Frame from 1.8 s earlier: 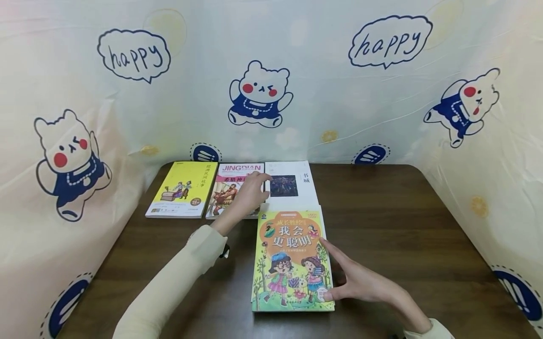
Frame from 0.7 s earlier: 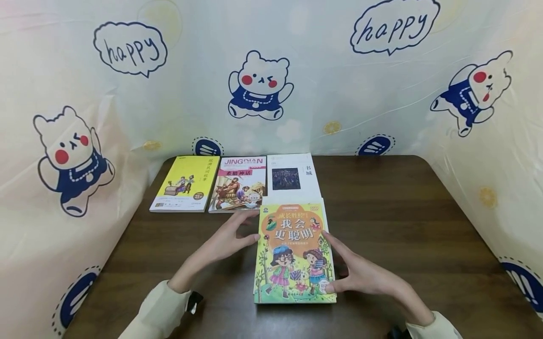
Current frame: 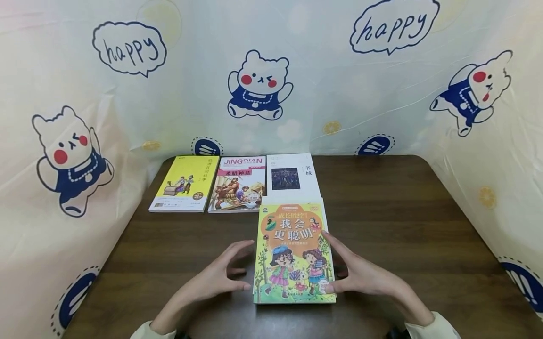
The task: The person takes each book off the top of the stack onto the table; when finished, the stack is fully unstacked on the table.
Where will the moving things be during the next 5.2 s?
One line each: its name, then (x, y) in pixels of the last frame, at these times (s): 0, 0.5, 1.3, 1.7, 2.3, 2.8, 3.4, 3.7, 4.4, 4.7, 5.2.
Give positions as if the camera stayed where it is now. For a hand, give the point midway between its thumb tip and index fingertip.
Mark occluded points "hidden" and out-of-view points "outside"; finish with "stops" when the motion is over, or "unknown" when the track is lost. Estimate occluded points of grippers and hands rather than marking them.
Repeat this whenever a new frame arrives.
green and orange children's book: (294, 252) (294, 252) (296, 252) (300, 257) (304, 259) (308, 261) (323, 251) (337, 235) (368, 197) (371, 192) (367, 184)
left hand: (244, 262) (250, 278) (256, 270) (256, 273) (256, 277) stops
right hand: (316, 257) (313, 256) (313, 254) (318, 255) (324, 257) (329, 256) (347, 247) (360, 237) (392, 205) (395, 198) (386, 183)

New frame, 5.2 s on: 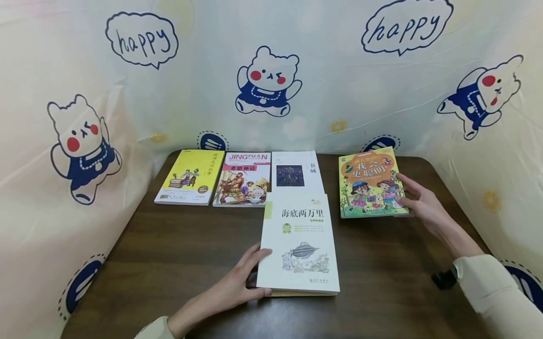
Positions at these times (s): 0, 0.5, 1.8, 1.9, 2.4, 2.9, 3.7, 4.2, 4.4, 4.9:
green and orange children's book: (372, 184) (362, 180) (349, 178) stops
right hand: (391, 184) (378, 178) (367, 180) (368, 181) (369, 183) (370, 184) (377, 180) (352, 198) (334, 217) (316, 241)

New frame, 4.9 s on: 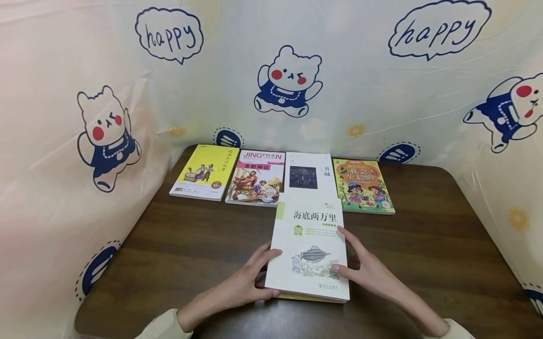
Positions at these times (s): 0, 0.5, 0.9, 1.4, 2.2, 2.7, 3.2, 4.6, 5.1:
white book with submarine drawing: (308, 244) (308, 244) (309, 244) (313, 244) (318, 246) (322, 247) (326, 247) (380, 222) (398, 215)
right hand: (327, 246) (322, 253) (323, 253) (327, 253) (334, 256) (339, 255) (347, 251) (409, 227) (426, 219)

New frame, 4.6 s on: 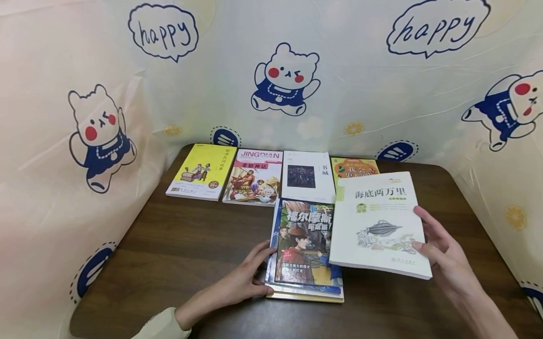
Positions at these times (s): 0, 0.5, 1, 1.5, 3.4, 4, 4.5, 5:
white book with submarine drawing: (378, 222) (396, 215) (414, 200) (430, 189) hidden (416, 189) stops
right hand: (407, 227) (425, 218) (444, 202) (458, 187) unknown

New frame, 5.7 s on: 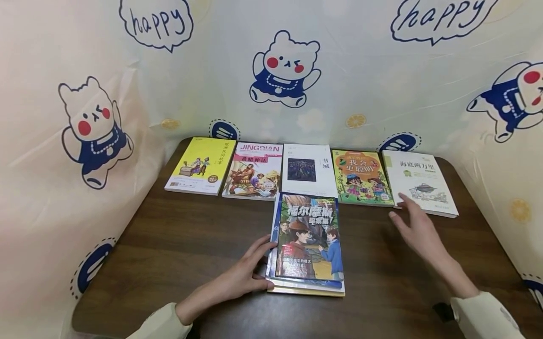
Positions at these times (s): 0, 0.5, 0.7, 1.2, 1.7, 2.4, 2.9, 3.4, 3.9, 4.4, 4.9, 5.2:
dark Sherlock Holmes cartoon book: (309, 235) (309, 235) (310, 236) (313, 236) (319, 239) (324, 244) (334, 251) (337, 254) (338, 255) (356, 247) (375, 241) (386, 241)
right hand: (388, 203) (329, 225) (320, 230) (320, 233) (325, 234) (331, 236) (340, 240) (350, 248) (353, 250) (371, 246) (390, 244) (402, 244)

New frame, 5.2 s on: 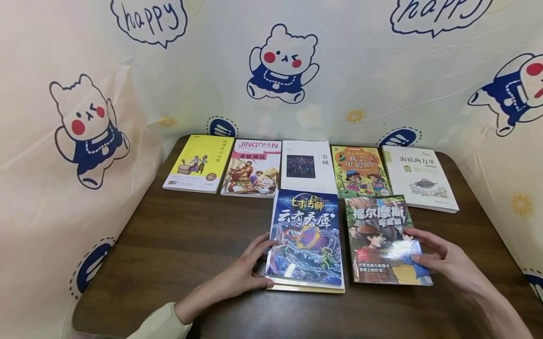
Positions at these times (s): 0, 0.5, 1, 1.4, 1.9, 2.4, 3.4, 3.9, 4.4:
dark Sherlock Holmes cartoon book: (386, 238) (407, 242) (420, 239) (425, 244) (429, 245) (433, 244) (442, 241) (439, 242) (438, 242)
right hand: (402, 241) (421, 245) (435, 243) (439, 247) (443, 249) (446, 247) (452, 240) (456, 246) (458, 247)

